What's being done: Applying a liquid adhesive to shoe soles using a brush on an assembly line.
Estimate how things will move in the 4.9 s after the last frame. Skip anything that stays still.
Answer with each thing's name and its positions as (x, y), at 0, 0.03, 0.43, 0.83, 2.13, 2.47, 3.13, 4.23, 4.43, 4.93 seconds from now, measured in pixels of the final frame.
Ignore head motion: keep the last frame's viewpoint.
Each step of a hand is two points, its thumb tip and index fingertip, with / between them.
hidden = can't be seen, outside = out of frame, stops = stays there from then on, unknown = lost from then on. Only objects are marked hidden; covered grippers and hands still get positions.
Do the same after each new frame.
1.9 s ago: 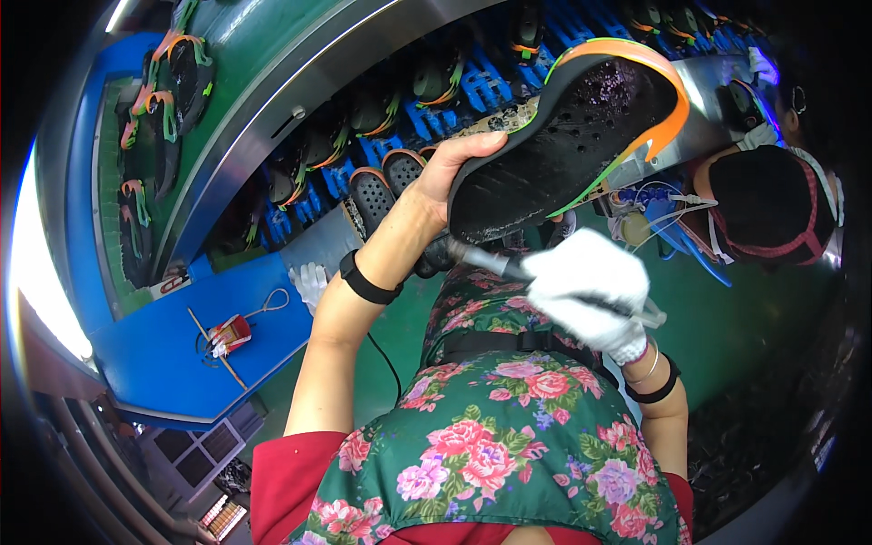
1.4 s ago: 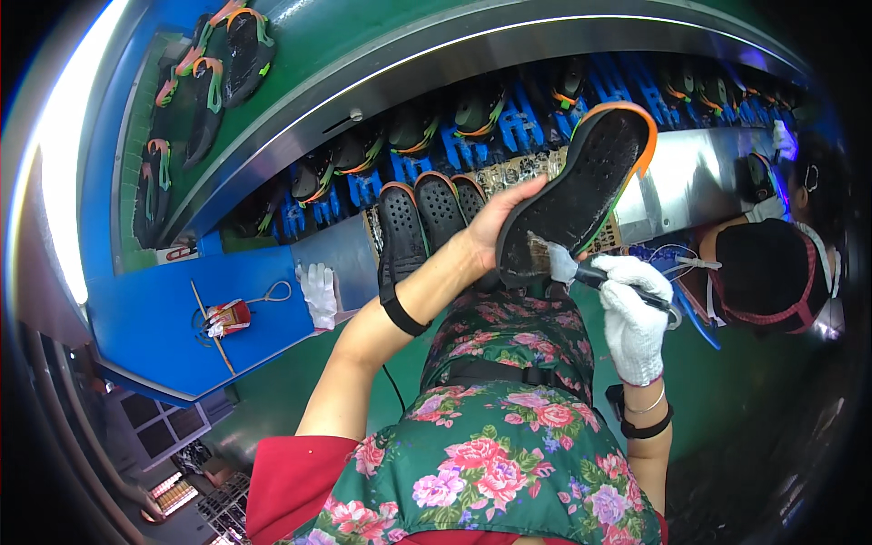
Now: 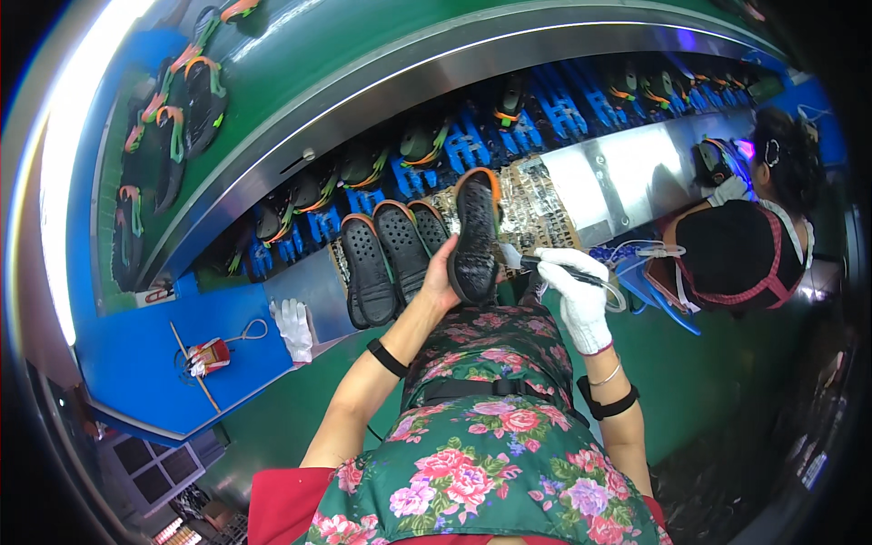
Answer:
black shoe sole with orange and green trim: (476, 236) (471, 231) (466, 224) (497, 219) (588, 194) stops
black shoe sole with orange and green trim: hidden hidden hidden outside outside (381, 93) (496, 286) (521, 257) (518, 251) (501, 244)
glue brush with black handle: (556, 268) (556, 268) (563, 268) (590, 266) (601, 240) (617, 254) (566, 252) (585, 224) (563, 243) (548, 266)
left hand: (452, 234)/(487, 239) (449, 230)/(480, 233) (449, 224)/(473, 223) (477, 217)/(503, 221) (423, 6)/outside (264, 117)/(244, 98) (430, 221)/(520, 239) (437, 223)/(557, 240) (450, 231)/(530, 232) (432, 230)/(501, 221)
right hand: (543, 271)/(544, 256) (545, 270)/(546, 254) (562, 268)/(562, 255) (599, 268)/(595, 252) (614, 245)/(610, 230) (633, 264)/(632, 248) (574, 267)/(575, 235) (577, 257)/(587, 222) (552, 274)/(546, 237) (538, 294)/(541, 265)

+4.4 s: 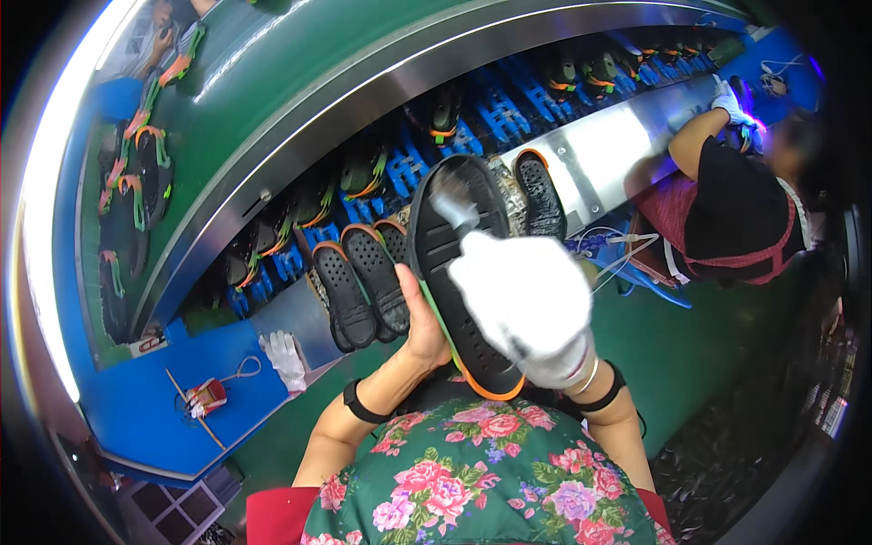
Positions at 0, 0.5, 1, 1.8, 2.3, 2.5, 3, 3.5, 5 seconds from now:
black shoe sole with orange and green trim: (461, 272) (444, 266) (444, 269) (426, 268) (435, 254) (440, 251) (440, 246) (432, 237) (387, 207)
glue brush with black handle: (488, 266) (474, 293) (502, 254) (458, 286) (475, 302) (478, 271) (469, 301) (480, 296) (479, 313)
left hand: (388, 264)/(477, 248) (374, 264)/(448, 240) (368, 253)/(441, 232) (353, 260)/(437, 235) (353, 250)/(464, 229) (352, 251)/(458, 223) (349, 247)/(476, 224) (338, 248)/(462, 213) (299, 235)/(426, 187)
right hand: (484, 298)/(463, 266) (470, 321)/(462, 295) (497, 280)/(490, 257) (466, 313)/(445, 301) (475, 313)/(475, 310) (483, 294)/(481, 289) (472, 324)/(464, 320) (483, 309)/(484, 305) (478, 331)/(482, 321)

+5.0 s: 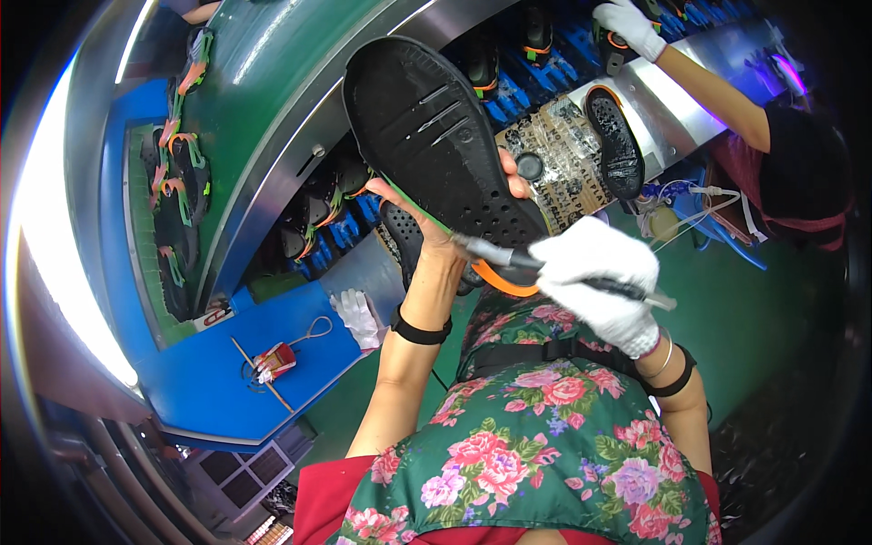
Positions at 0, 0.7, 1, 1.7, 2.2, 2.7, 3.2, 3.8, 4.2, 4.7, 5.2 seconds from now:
black shoe sole with orange and green trim: (443, 157) (455, 144) (468, 140) (487, 130) (499, 127) (514, 127) (492, 115) (519, 111) (567, 132) (583, 168) (595, 195)
glue brush with black handle: (548, 267) (563, 268) (567, 271) (572, 283) (586, 273) (597, 272) (583, 291) (594, 274) (584, 277) (596, 263) (651, 210)
left hand: (355, 194)/(483, 133) (354, 173)/(498, 121) (356, 166)/(518, 120) (363, 149)/(529, 108) (384, 135)/(537, 98) (391, 131)/(553, 104) (346, 138)/(560, 88) (383, 97)/(558, 73) (452, 80)/(593, 105) (535, 93)/(605, 153) (577, 190)/(607, 184)
right hand: (547, 287)/(551, 277) (558, 282)/(562, 273) (564, 284)/(568, 275) (569, 296)/(573, 288) (581, 290)/(586, 280) (595, 286)/(602, 276) (587, 321)/(593, 316) (590, 302)/(593, 278) (583, 303)/(578, 294) (598, 280)/(589, 267) (648, 221)/(646, 203)

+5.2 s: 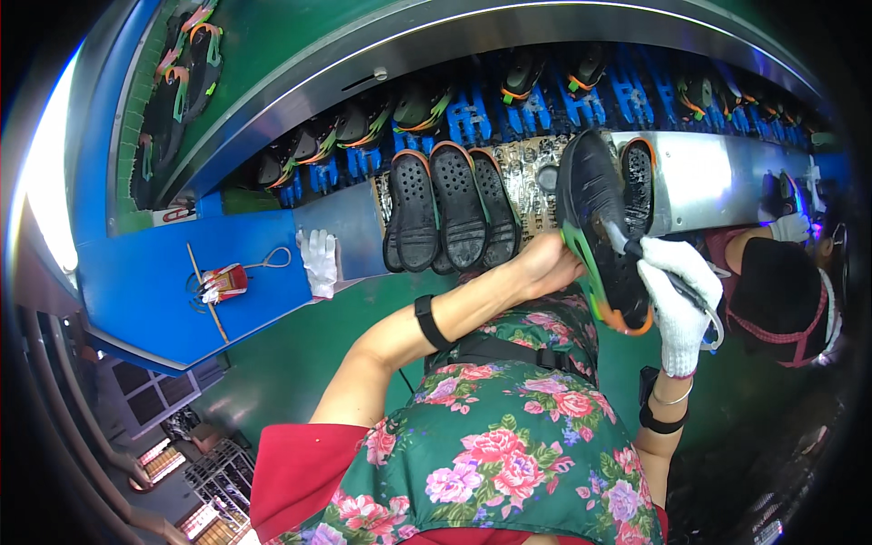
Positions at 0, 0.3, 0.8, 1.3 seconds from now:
black shoe sole with orange and green trim: (599, 229) (579, 230) (574, 210) (570, 213)
glue brush with black handle: (651, 262) (639, 275) (644, 230) (645, 222)
left hand: (586, 219)/(614, 224) (547, 205)/(592, 220) (525, 196)/(590, 216) (523, 205)/(582, 219)
right hand: (645, 270)/(650, 254) (629, 283)/(639, 271) (636, 261)/(648, 250) (626, 263)/(638, 240)

